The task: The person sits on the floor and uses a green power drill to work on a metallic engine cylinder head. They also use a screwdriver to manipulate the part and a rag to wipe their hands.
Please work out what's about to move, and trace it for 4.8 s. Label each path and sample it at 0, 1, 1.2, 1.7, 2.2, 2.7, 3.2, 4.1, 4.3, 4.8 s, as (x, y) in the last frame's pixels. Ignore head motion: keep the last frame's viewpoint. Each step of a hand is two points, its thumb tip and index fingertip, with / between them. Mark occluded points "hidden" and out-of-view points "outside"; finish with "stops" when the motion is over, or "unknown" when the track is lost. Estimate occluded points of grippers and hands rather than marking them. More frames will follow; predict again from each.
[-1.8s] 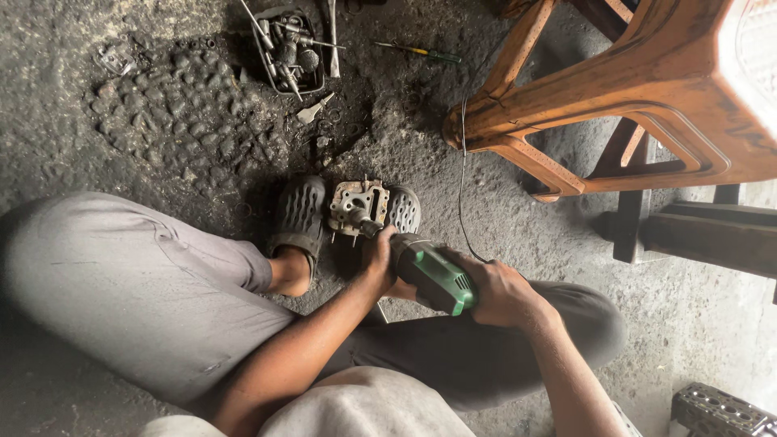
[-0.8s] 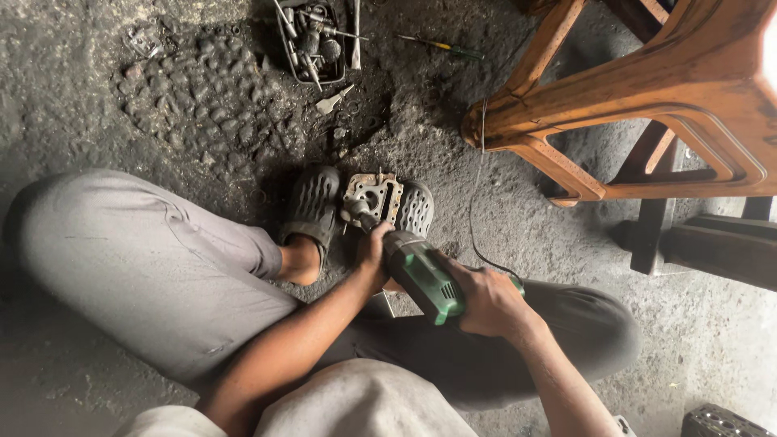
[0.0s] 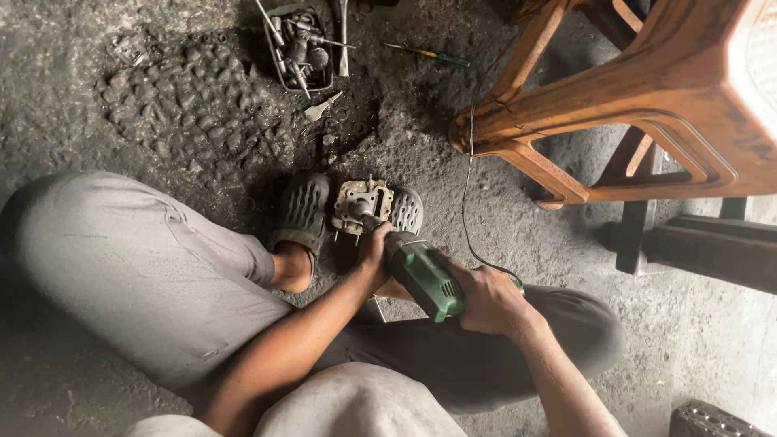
green power drill: (419, 269) (426, 264) (429, 262) (434, 266) (446, 268) (443, 261) (445, 258) (448, 255) (445, 254) (451, 270)
left hand: (395, 218)/(403, 224) (400, 214)/(411, 222) (403, 211)/(416, 223) (409, 216)/(419, 225) (412, 220)/(431, 229) (416, 210)/(420, 220) (408, 205)/(417, 219) (422, 195)/(424, 203) (421, 195)/(417, 198) (415, 211)/(423, 227)
right hand: (463, 309)/(439, 248) (474, 306)/(443, 240) (477, 300)/(449, 240) (481, 302)/(455, 244) (492, 298)/(464, 242) (492, 299)/(461, 238) (488, 289)/(471, 234) (491, 290)/(468, 232) (487, 291)/(467, 231) (495, 300)/(466, 239)

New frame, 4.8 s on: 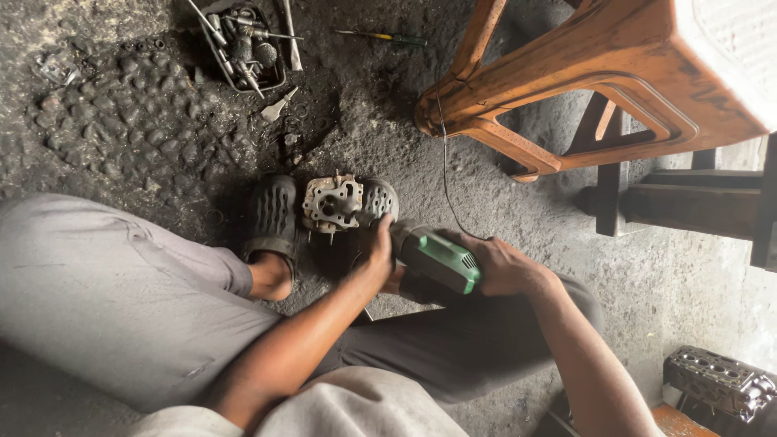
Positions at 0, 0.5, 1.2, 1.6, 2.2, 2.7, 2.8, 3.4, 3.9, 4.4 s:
green power drill: (432, 256) (420, 242) (416, 244) (417, 242) (426, 249) (429, 250) (434, 257) (432, 251) (421, 241) (432, 255)
left hand: (390, 201)/(402, 216) (388, 185)/(385, 188) (379, 186)/(380, 190) (387, 183)/(385, 187) (391, 196)/(394, 206) (391, 196)/(402, 208) (390, 205)/(400, 218) (394, 194)/(401, 210) (385, 184)/(392, 195) (393, 203)/(406, 214)
right hand: (478, 281)/(443, 224) (462, 275)/(437, 216) (457, 278)/(433, 217) (457, 275)/(438, 218) (472, 280)/(445, 222) (471, 283)/(444, 225) (469, 287)/(448, 228) (471, 277)/(451, 229) (462, 272)/(443, 217) (479, 280)/(459, 241)

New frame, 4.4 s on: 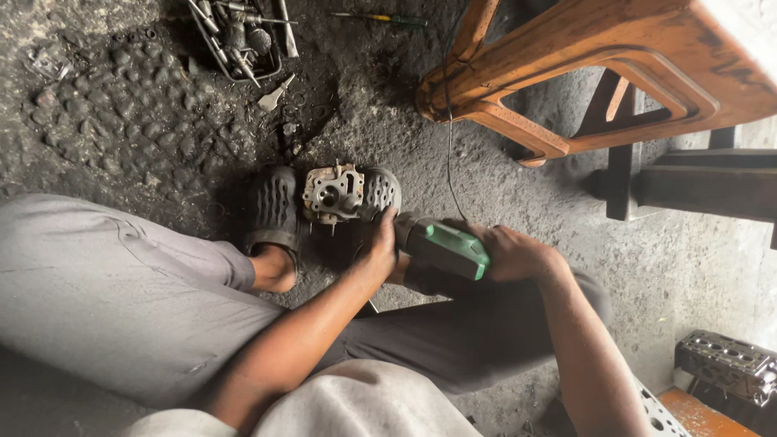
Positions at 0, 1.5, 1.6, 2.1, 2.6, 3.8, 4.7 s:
green power drill: (437, 244) (442, 233) (444, 237) (440, 246) (422, 240) (398, 167) (379, 240)
left hand: (395, 192)/(410, 203) (402, 181)/(411, 190) (402, 188)/(410, 198) (383, 203)/(387, 217) (379, 204)/(387, 213) (358, 168)/(374, 166) (362, 201)/(368, 211)
right hand: (485, 269)/(464, 229) (489, 263)/(461, 209) (492, 266)/(468, 215) (485, 267)/(460, 222) (464, 265)/(439, 217) (433, 137)/(391, 178) (401, 276)/(378, 251)

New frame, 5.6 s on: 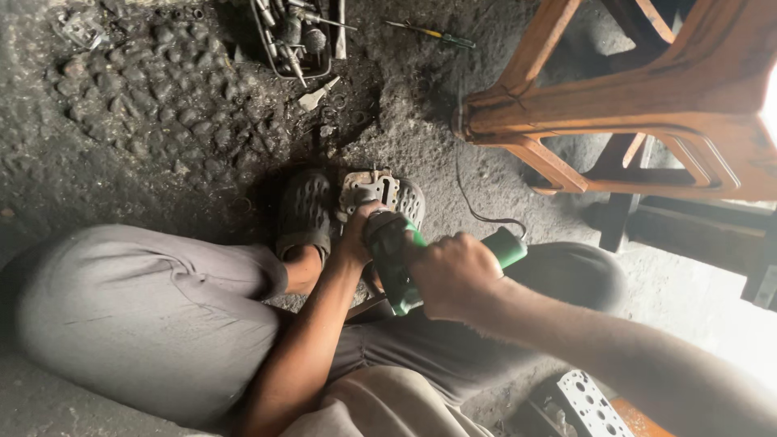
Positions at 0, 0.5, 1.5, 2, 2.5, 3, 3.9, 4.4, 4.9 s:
green power drill: (398, 252) (415, 283) (424, 289) (424, 231) (427, 256) (446, 323) (482, 227) (475, 172) (478, 164)
left hand: (390, 193)/(393, 198) (384, 183)/(395, 195) (382, 195)/(386, 204) (375, 174)/(391, 180) (380, 188)/(395, 192) (411, 182)/(410, 181) (348, 164)/(340, 163) (374, 169)/(364, 171) (353, 184)/(340, 180)
right hand: (436, 284)/(426, 241) (427, 286)/(405, 230) (435, 275)/(410, 249) (458, 192)/(409, 206) (453, 236)/(417, 230) (477, 319)/(438, 269) (473, 231)/(473, 207) (474, 196)/(472, 184) (429, 113)/(432, 86)

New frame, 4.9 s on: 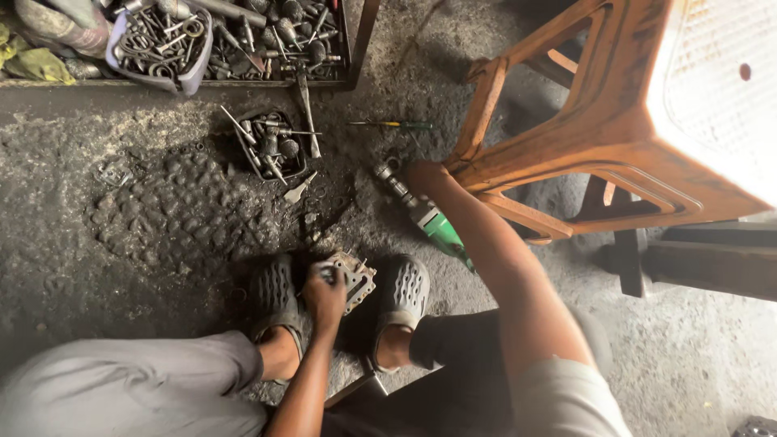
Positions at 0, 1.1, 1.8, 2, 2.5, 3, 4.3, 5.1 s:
small metal cylinder head: (347, 280) (344, 284) (361, 265) (364, 259) (367, 255) (360, 257) (352, 253) (347, 243)
green and yellow screwdriver: (392, 124) (392, 124) (363, 126) (354, 127) (500, 164) (438, 239) (381, 251) (371, 253)
left hand: (341, 262)/(331, 259) (311, 286)/(296, 276) (353, 279)/(328, 275) (371, 273)/(331, 262) (356, 267)/(322, 243) (346, 272)/(337, 233) (328, 274)/(325, 227) (332, 272)/(319, 214)
right hand: (407, 187)/(407, 164) (407, 143)/(408, 122) (371, 147)/(374, 133) (376, 142)/(380, 125) (479, 182)/(485, 172) (452, 254)/(463, 251) (391, 242)/(396, 237) (380, 253)/(391, 249)

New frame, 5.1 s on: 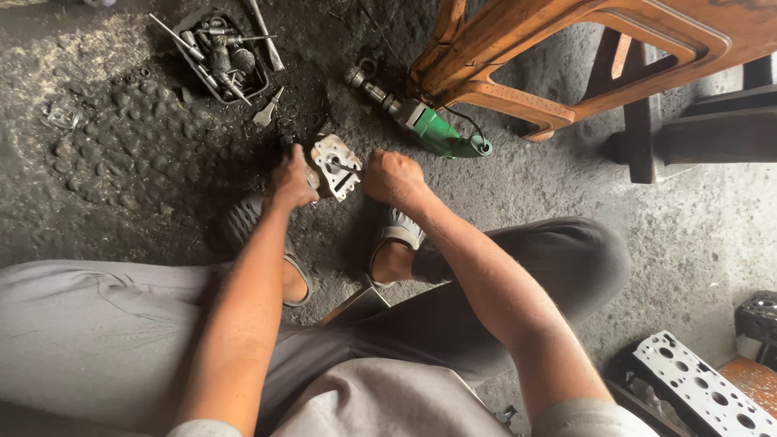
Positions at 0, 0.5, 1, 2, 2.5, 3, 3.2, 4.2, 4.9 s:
green and yellow screwdriver: (358, 172) (377, 174) (361, 173) (357, 168) (361, 169) (358, 170) (359, 172) (360, 169) (351, 193)
right hand: (366, 171)/(379, 166) (378, 172)/(398, 185) (368, 184)/(373, 184) (374, 168)/(378, 176) (373, 170)/(380, 174) (375, 168)/(373, 170) (377, 168)/(377, 176) (377, 162)/(388, 157) (358, 202)/(365, 202)

